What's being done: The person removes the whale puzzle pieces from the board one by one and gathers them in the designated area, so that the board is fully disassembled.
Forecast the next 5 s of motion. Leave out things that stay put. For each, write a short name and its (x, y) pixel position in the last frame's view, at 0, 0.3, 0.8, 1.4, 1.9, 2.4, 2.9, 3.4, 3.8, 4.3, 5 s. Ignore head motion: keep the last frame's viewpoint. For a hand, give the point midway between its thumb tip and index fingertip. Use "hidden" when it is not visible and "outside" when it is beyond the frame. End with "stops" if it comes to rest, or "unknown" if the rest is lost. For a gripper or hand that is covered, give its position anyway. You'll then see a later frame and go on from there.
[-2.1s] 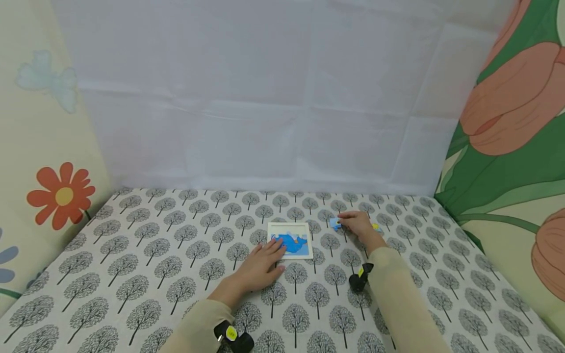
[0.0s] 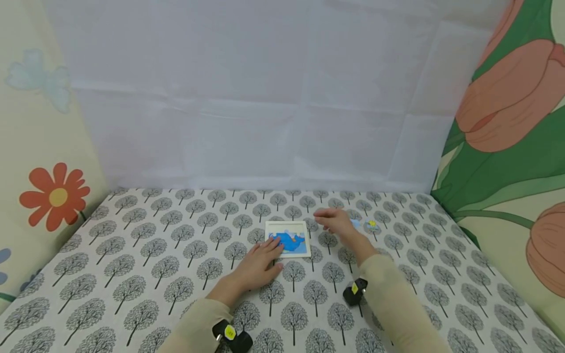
left hand: (265, 252) (266, 252) (273, 251) (280, 255) unknown
right hand: (296, 216) (292, 219) (287, 226) (285, 231) (284, 233) (283, 234) (283, 232) (282, 233) (283, 234) (284, 233) (290, 225)

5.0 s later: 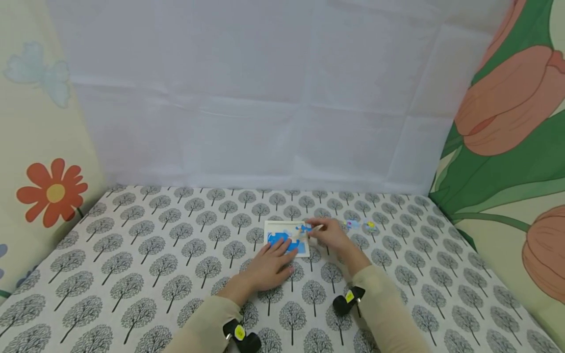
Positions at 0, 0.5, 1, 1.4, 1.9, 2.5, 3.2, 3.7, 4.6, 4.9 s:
light blue puzzle piece with whale tail: (305, 228) (319, 226) (338, 223) (351, 226) (368, 228) (378, 233) (376, 239) stops
right hand: (289, 225) (303, 223) (321, 220) (333, 222) (350, 226) (361, 231) (360, 235) stops

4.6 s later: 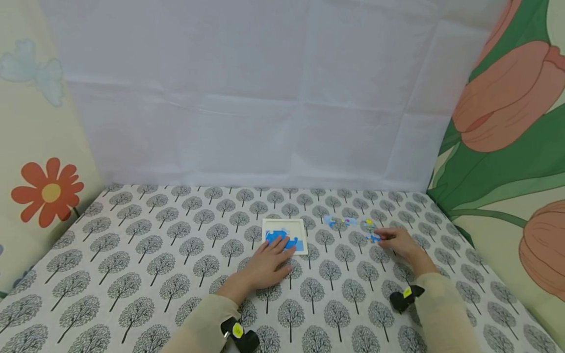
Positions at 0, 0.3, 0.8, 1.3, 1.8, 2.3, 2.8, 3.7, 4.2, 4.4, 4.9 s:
right hand: (356, 235) (356, 235) (357, 233) (356, 226) (336, 216) (307, 216) (280, 222) (270, 230) stops

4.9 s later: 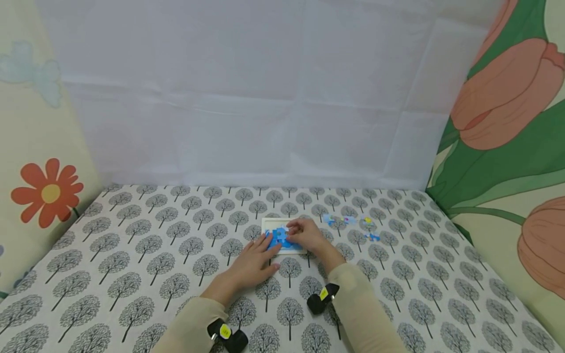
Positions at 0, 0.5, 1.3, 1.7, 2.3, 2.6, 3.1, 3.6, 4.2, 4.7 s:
blue puzzle piece with whale body: (282, 233) (283, 233) (282, 231) (282, 230) (295, 225) (309, 222) (330, 222) (348, 224) (353, 228) (354, 232)
right hand: (268, 231) (269, 232) (268, 229) (269, 227) (281, 222) (295, 219) (316, 219) (333, 222) (339, 227) (339, 229)

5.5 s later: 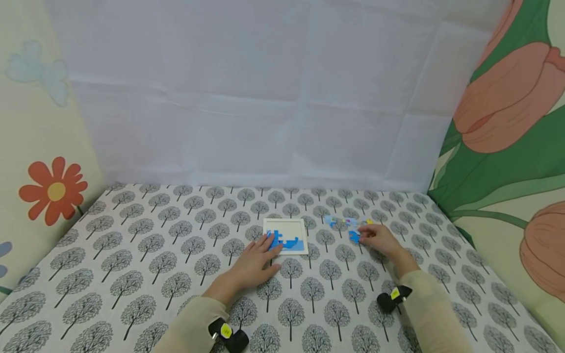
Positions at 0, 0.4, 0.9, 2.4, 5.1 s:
right hand: (340, 233) (340, 233) (338, 230) (280, 221) (258, 232)

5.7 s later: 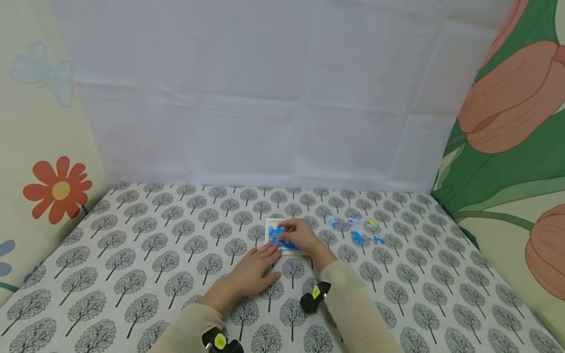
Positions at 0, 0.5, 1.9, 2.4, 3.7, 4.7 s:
blue puzzle piece with whale head: (275, 232) (281, 225) (334, 223) (340, 229) (336, 235) (337, 235)
right hand: (260, 229) (265, 223) (317, 222) (323, 228) (320, 233) (319, 232)

